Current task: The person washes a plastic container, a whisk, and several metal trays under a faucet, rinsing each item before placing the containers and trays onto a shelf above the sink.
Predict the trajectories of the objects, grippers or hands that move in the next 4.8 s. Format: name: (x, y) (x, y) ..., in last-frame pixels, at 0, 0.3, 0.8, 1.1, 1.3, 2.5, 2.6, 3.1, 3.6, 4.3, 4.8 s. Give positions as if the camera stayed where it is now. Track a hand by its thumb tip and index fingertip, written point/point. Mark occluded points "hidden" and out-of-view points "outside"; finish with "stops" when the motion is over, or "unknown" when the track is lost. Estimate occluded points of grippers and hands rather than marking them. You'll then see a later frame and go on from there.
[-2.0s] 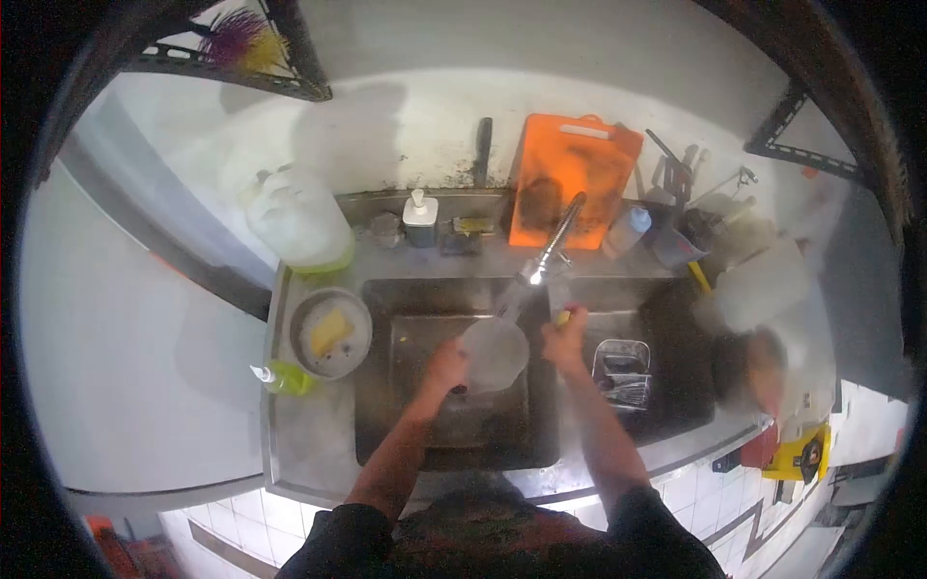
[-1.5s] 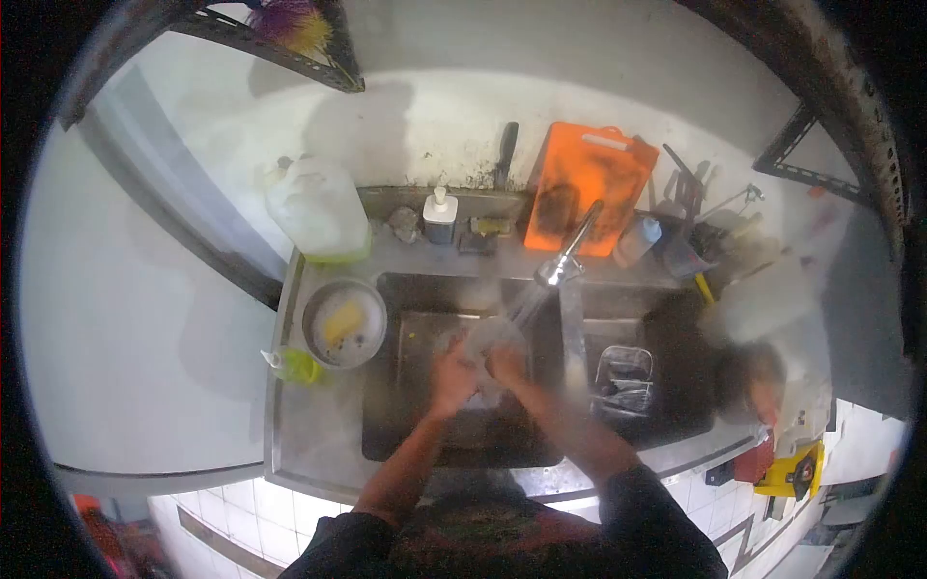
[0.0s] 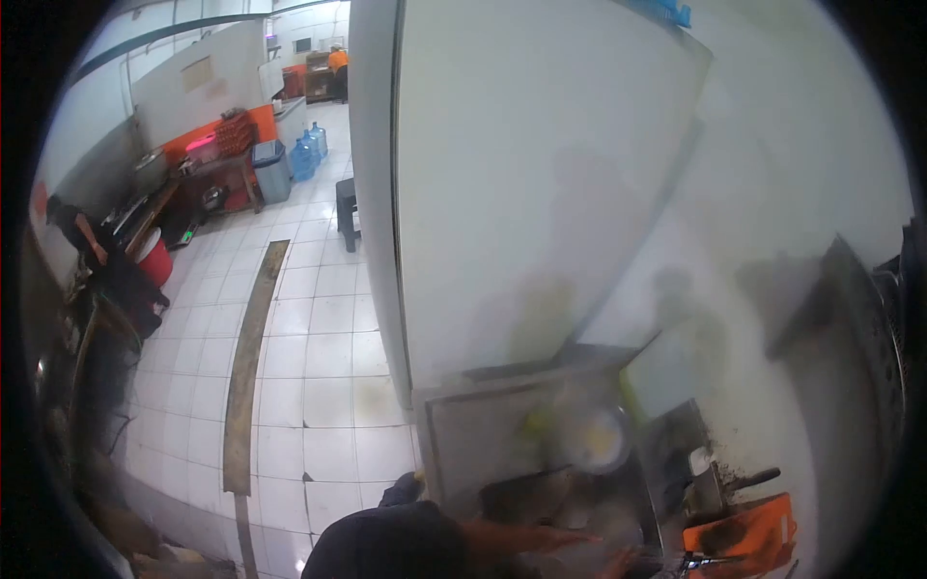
small translucent plastic pitcher: hidden hidden hidden hidden (638, 546) (585, 527) (600, 531) (650, 562) (625, 543) (620, 571) (650, 555)
right hand: (622, 539)/(624, 535) (638, 545)/(639, 540) (606, 571)/(606, 559) (603, 574)/(613, 571) (610, 568)/(620, 566) (654, 471)/(656, 464) (645, 514)/(656, 508) (666, 566)/outside (660, 537)/(654, 543) outside outside/(641, 576)

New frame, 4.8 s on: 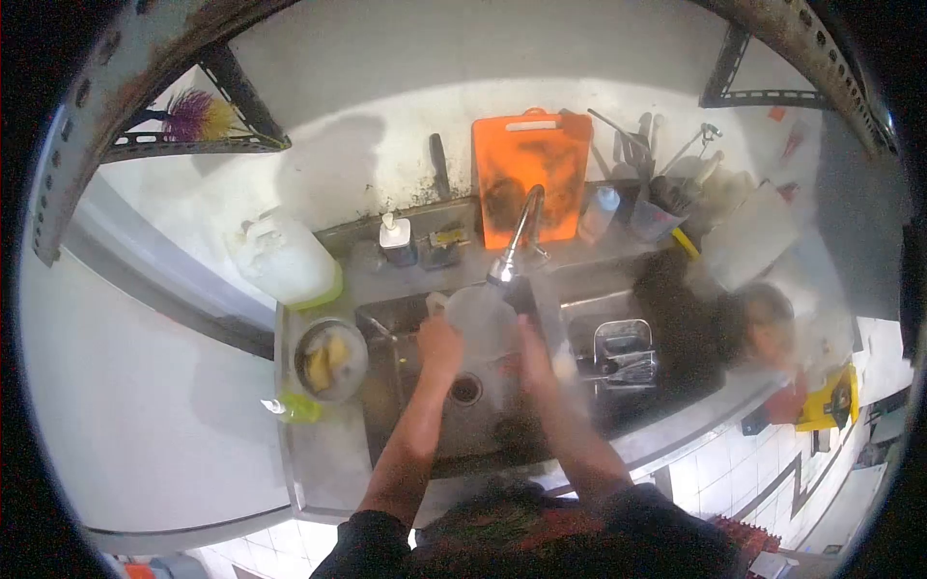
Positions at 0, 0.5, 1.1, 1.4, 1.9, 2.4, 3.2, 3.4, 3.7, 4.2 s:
small translucent plastic pitcher: (479, 324) (463, 360) (509, 353) (548, 360) (601, 376) (661, 331) (799, 210) (778, 223) (771, 227) (759, 246)
large translucent plastic pitcher: (749, 236) (749, 236) (749, 236) (749, 236) (749, 236) (748, 236) (844, 250) (851, 272) (849, 270) (848, 209)
left hand: (453, 324)/(446, 322) (409, 348)/(432, 334) (478, 340)/(503, 336) (518, 356)/(537, 346) (581, 409)/(566, 353) (669, 376)/(639, 316) (803, 247)/(783, 188) (782, 249)/(761, 200) (773, 256)/(750, 214) (758, 286)/(756, 250)
right hand: (517, 327)/(514, 328) (483, 300)/(479, 305) (492, 374)/(514, 330) (532, 401)/(585, 333) (593, 418)/(655, 356) (742, 268)/(756, 263) (851, 273)/(851, 264) (856, 291)/(857, 285) (852, 290)/(853, 286) (844, 235)/(845, 230)

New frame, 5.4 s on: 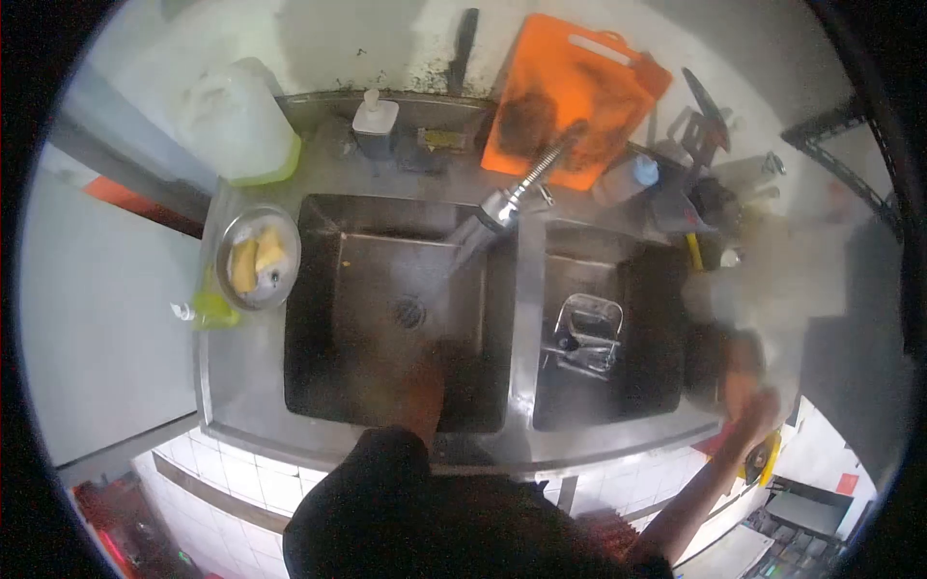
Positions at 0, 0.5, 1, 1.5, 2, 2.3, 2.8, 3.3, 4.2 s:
chrome flexible faucet: (497, 210) (497, 210) (616, 230) (590, 258) (596, 267) (637, 259) (627, 248) (585, 248) (585, 248)
small steel tray: (589, 316) (589, 316) (589, 316) (589, 316) (589, 316) (588, 320) (605, 317) stops
left hand: (448, 349)/(442, 342) (414, 314)/(410, 308) (576, 265)/(582, 230) (587, 260)/(610, 245) (601, 274)/(619, 253) (641, 272)/(651, 246) (631, 267)/(651, 251) (581, 329)/(575, 315) (574, 310)/(571, 315)
right hand: (760, 395)/(769, 387) (556, 234)/(578, 210) (608, 237)/(613, 219) (554, 374)/(573, 350) (547, 306)/(563, 288) (591, 332)/(592, 338) (612, 324)/(613, 325) (619, 331)/(618, 329) (619, 336)/(620, 336)

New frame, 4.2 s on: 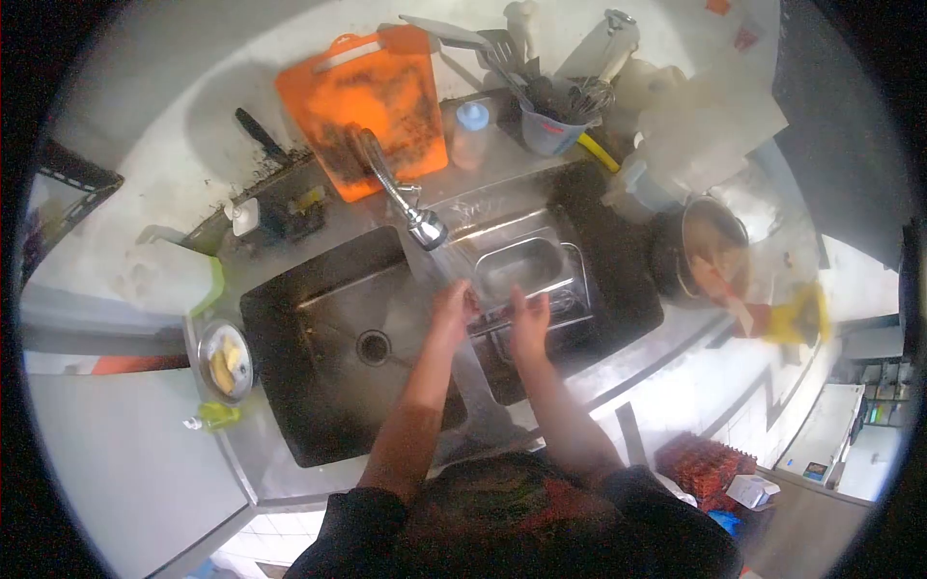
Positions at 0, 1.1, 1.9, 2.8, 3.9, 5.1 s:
small steel tray: (519, 271) (459, 289) (483, 270) (464, 274) (446, 290) (473, 287)
left hand: (470, 283)/(472, 288) (431, 273)/(436, 267) (429, 268)/(436, 267) (432, 275)/(438, 269) (451, 325)/(433, 303) (427, 282)/(423, 273)
right hand: (518, 287)/(523, 286) (483, 272)/(480, 269) (514, 232)/(511, 229) (472, 246)/(482, 238) (509, 275)/(484, 271) (510, 292)/(522, 269)

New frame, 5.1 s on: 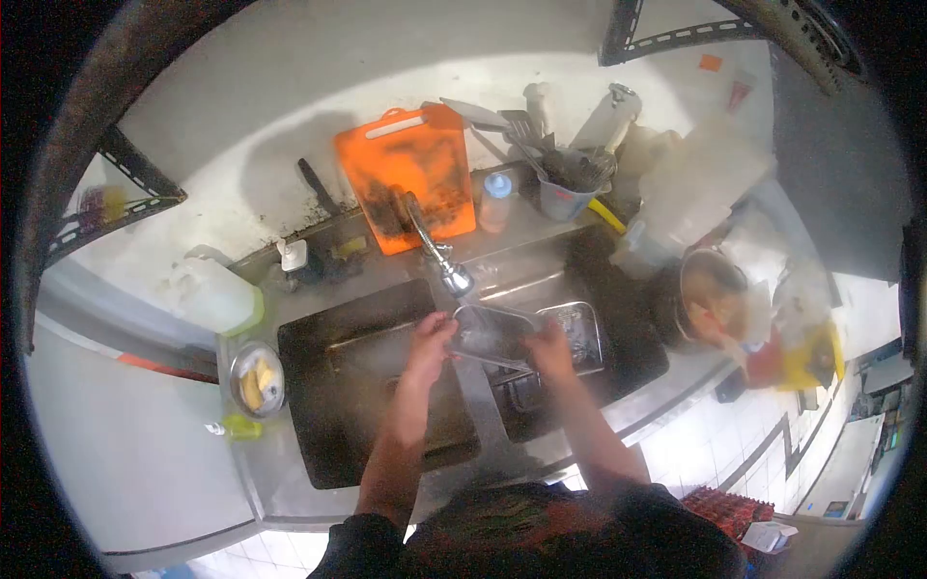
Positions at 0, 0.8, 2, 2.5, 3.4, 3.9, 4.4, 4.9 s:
small steel tray: (494, 336) (513, 340) (491, 313) (483, 366) (784, 285) hidden hidden hidden
left hand: (454, 324)/(451, 318) (495, 334)/(493, 301) (493, 316)/(460, 293) (487, 350)/(477, 352) unknown
right hand: (525, 339)/(537, 319) (535, 328)/(543, 310) (516, 312)/(506, 316) (494, 372)/(492, 341) (814, 310)/(827, 289) unknown

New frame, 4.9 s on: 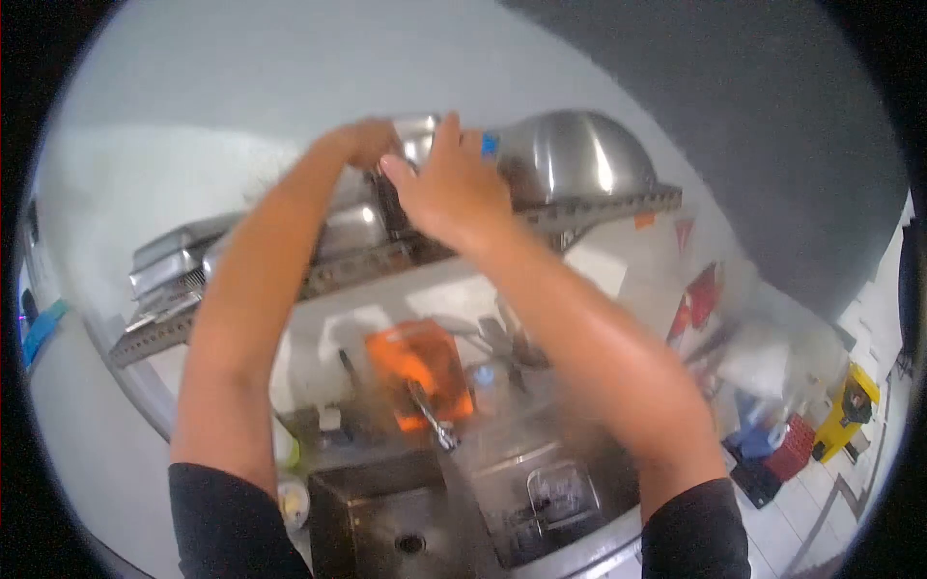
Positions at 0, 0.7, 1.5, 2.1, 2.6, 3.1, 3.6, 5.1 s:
small steel tray: (517, 521) (530, 522) (536, 471) (479, 475) (458, 476) (473, 473) (477, 470) (489, 455)
left hand: (386, 165)/(389, 159) (344, 525)/(346, 523) (488, 506)/(478, 496) (459, 474)/(456, 474) (434, 471)/(431, 472) (468, 474)/(453, 461) (456, 470)/(452, 476) (466, 450)/(471, 450)
right hand: (401, 167)/(463, 129) (549, 517)/(553, 515) (550, 488)/(555, 479) (504, 472)/(506, 468) (491, 458)/(483, 459) (501, 453)/(488, 461) (487, 462)/(500, 459) (491, 462)/(509, 439)

